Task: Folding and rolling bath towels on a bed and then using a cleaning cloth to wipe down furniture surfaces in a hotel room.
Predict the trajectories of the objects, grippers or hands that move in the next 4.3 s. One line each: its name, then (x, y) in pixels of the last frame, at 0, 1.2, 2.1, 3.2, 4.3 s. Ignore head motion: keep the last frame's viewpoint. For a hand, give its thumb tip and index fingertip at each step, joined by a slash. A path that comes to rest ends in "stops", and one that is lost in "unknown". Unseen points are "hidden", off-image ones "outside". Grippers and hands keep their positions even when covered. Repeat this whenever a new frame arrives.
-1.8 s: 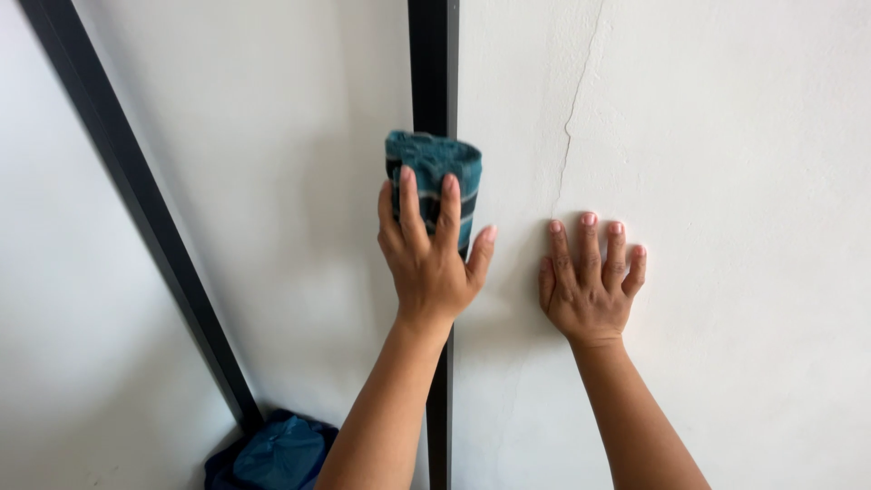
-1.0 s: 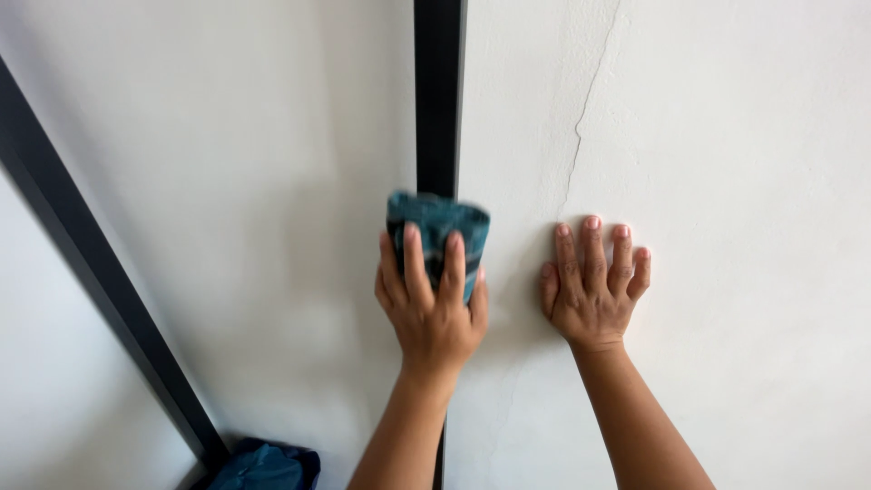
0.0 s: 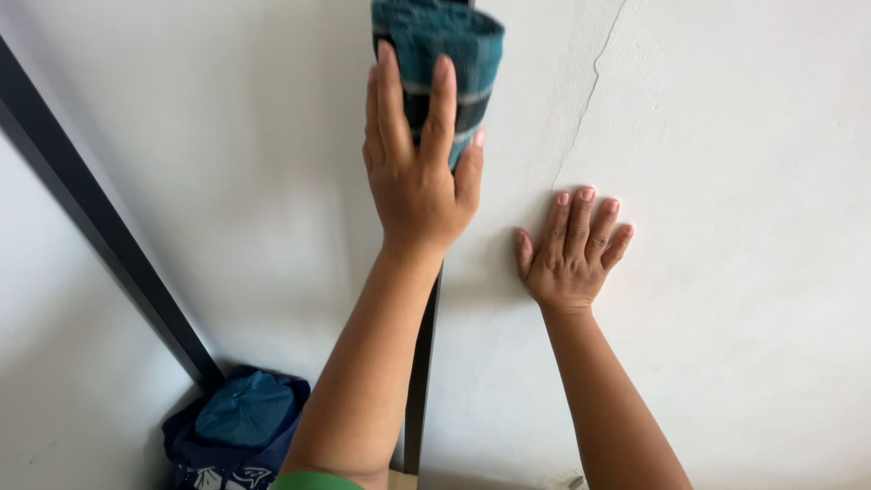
teal and black plaid cloth: (435, 75) (434, 197) (435, 339) (391, 441) (385, 431)
left hand: (476, 124)/(439, 72) (478, 246)/(435, 205) (452, 360)/(436, 346) (385, 458)/(375, 424) outside
right hand: (523, 230)/(566, 190) (492, 290)/(520, 256) (498, 297)/(521, 263) (418, 451)/(408, 424) (392, 447)/(375, 442)

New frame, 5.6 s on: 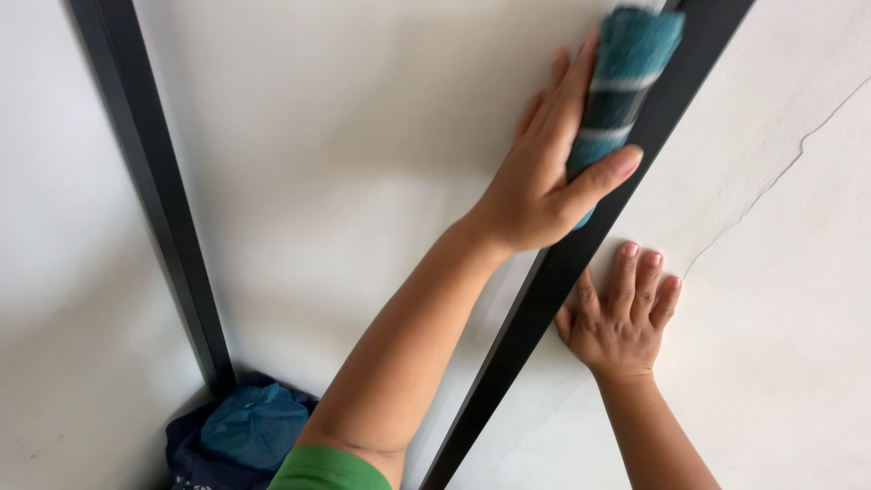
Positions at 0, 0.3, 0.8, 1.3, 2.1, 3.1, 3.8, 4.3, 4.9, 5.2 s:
teal and black plaid cloth: (619, 98) (556, 222) (582, 143) (594, 120) (523, 262) (458, 360) (439, 419) outside outside outside
left hand: (630, 163)/(586, 56) (571, 275)/(553, 169) (595, 194)/(582, 120) (635, 158)/(602, 104) (547, 308)/(525, 263) (475, 388)/(461, 370) (443, 443)/(438, 428) outside outside outside
right hand: (555, 303)/(581, 260) (550, 308)/(580, 263) (546, 304)/(575, 262) (543, 307)/(570, 263) (549, 309)/(572, 270) (565, 318)/(573, 280) (523, 394)/(508, 373) outside outside outside

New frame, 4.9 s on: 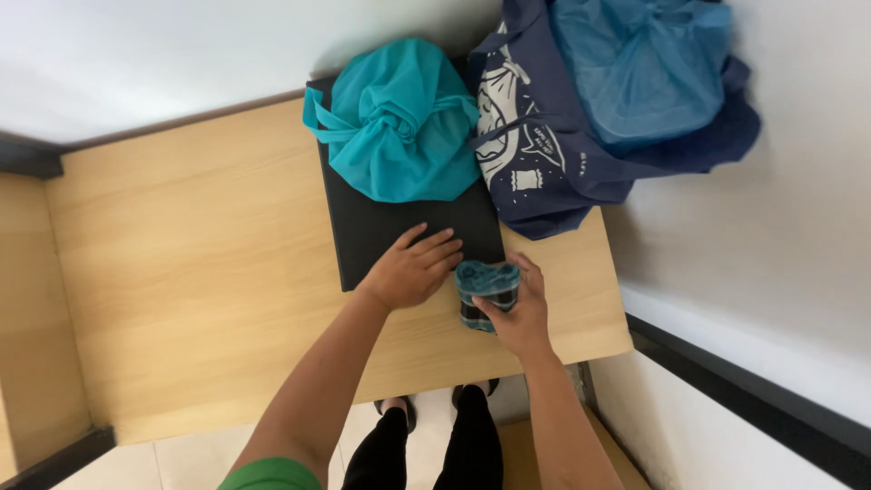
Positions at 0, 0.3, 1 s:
teal and black plaid cloth: (487, 294) (469, 285) (438, 288)
flat black folder: (406, 197) (390, 188) (222, 237)
knotted turquoise fabric bag: (399, 122) (378, 121) (183, 182)
left hand: (442, 274)/(457, 255) (434, 283)/(456, 228) (300, 311)/(299, 261)
right hand: (476, 300)/(507, 266) (457, 279)/(494, 230) (429, 287)/(438, 266)

